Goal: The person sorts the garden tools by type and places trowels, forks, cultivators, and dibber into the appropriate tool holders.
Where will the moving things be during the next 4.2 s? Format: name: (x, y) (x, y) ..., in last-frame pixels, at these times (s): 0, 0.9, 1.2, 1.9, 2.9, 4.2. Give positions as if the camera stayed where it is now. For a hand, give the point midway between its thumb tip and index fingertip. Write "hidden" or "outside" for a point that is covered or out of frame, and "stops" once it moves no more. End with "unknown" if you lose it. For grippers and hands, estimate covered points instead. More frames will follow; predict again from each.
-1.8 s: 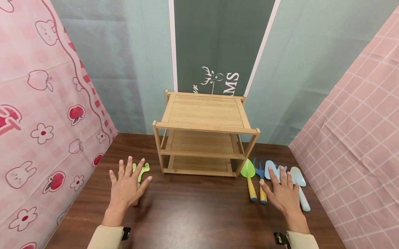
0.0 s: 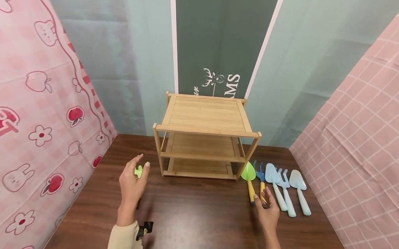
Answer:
left hand: (146, 160) (154, 148) (154, 143) (157, 134) (160, 128) (160, 126)
right hand: (268, 193) (262, 191) (261, 190) (259, 191) (258, 195) (266, 196)

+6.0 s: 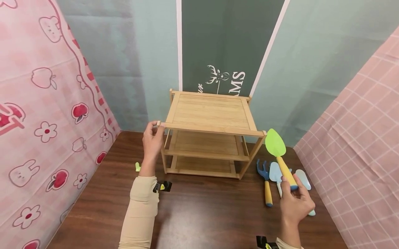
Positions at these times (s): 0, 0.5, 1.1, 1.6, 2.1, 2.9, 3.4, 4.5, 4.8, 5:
green trowel with yellow handle: (279, 158) (280, 148) (278, 136) (272, 129) (262, 124) (251, 117) (246, 113) (241, 113) stops
right hand: (297, 178) (299, 169) (297, 156) (290, 148) (281, 142) (269, 128) (261, 122) (251, 121) stops

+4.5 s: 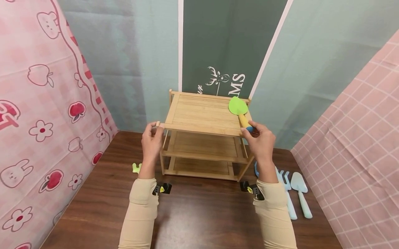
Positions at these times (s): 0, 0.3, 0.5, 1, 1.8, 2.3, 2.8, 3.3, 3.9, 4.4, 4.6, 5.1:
right hand: (251, 124) (252, 126) (253, 126) (256, 128) (264, 149) (266, 161) (269, 175) (269, 183) (271, 191) (272, 195) (274, 197) (282, 201)

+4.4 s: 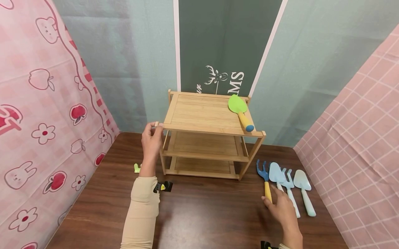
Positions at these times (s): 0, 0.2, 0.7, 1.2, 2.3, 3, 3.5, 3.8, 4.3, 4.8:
right hand: (274, 194) (275, 196) (284, 200) (293, 200) (291, 204) (287, 206) (296, 201) (295, 198) (296, 197) (301, 192)

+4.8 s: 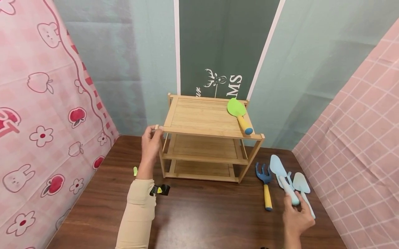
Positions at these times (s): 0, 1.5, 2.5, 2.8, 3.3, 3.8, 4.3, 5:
light blue trowel: (283, 179) (283, 152) (273, 136) (266, 132) (255, 125) (248, 122) (239, 119) (225, 117)
right hand: (301, 195) (304, 171) (296, 153) (289, 148) (277, 140) (269, 134) (258, 129) (242, 128)

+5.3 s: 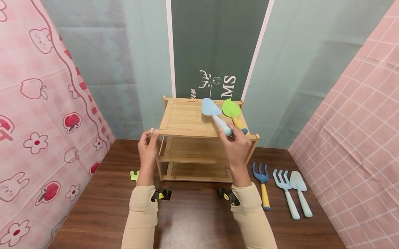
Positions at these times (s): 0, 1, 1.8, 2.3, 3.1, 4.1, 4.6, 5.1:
right hand: (230, 126) (219, 121) (212, 126) (213, 127) (218, 144) (235, 162) (243, 168) (250, 176)

